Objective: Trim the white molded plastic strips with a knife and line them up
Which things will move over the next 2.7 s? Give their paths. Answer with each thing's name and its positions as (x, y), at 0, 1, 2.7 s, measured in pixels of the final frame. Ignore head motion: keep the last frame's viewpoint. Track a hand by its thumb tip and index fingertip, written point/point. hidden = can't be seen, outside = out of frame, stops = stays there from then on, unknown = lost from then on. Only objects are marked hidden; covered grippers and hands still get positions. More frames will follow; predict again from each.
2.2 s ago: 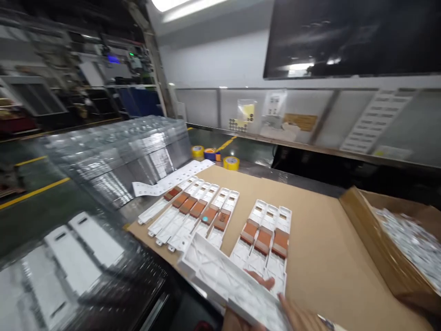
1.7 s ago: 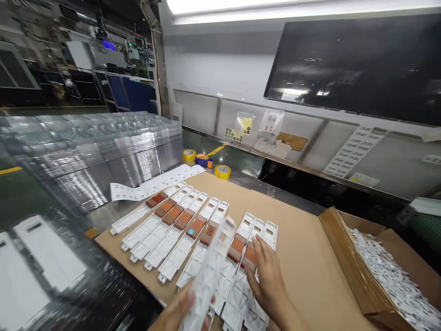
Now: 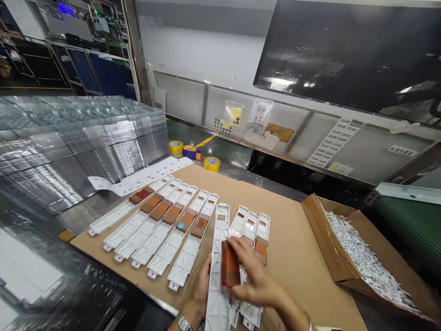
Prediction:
white ribbed plastic strip: (218, 271) (227, 282) (207, 243)
orange taped weight block: (230, 264) (223, 309) (214, 232)
left hand: (217, 254)/(228, 256) (228, 314)/(228, 284) unknown
right hand: (236, 285)/(228, 238) (234, 269)/(239, 248) unknown

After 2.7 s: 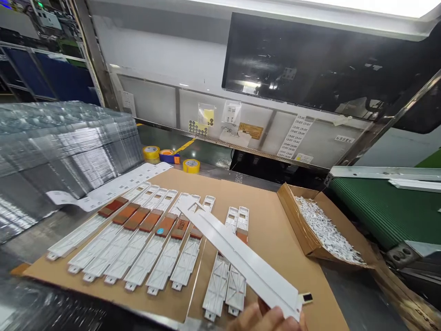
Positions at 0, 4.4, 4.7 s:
cream-handled utility knife: (305, 299) (294, 297) (310, 287)

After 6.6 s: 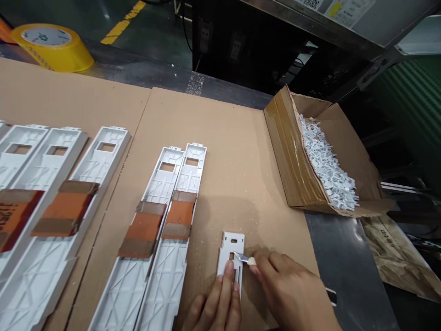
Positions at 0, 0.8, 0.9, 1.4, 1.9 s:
cream-handled utility knife: (256, 264) (275, 234) (272, 229) (252, 208) (272, 251)
right hand: (258, 264)/(257, 263) (256, 241)/(259, 244) (254, 239)/(259, 242) (240, 238)/(248, 240) (267, 251)/(259, 239)

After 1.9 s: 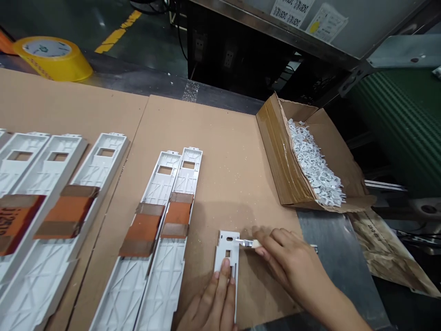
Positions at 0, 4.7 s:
white ribbed plastic strip: (227, 279) (224, 314)
cream-handled utility knife: (265, 246) (285, 254)
left hand: (232, 310)/(234, 281) outside/(212, 286)
right hand: (260, 245)/(253, 236) (283, 275)/(278, 252)

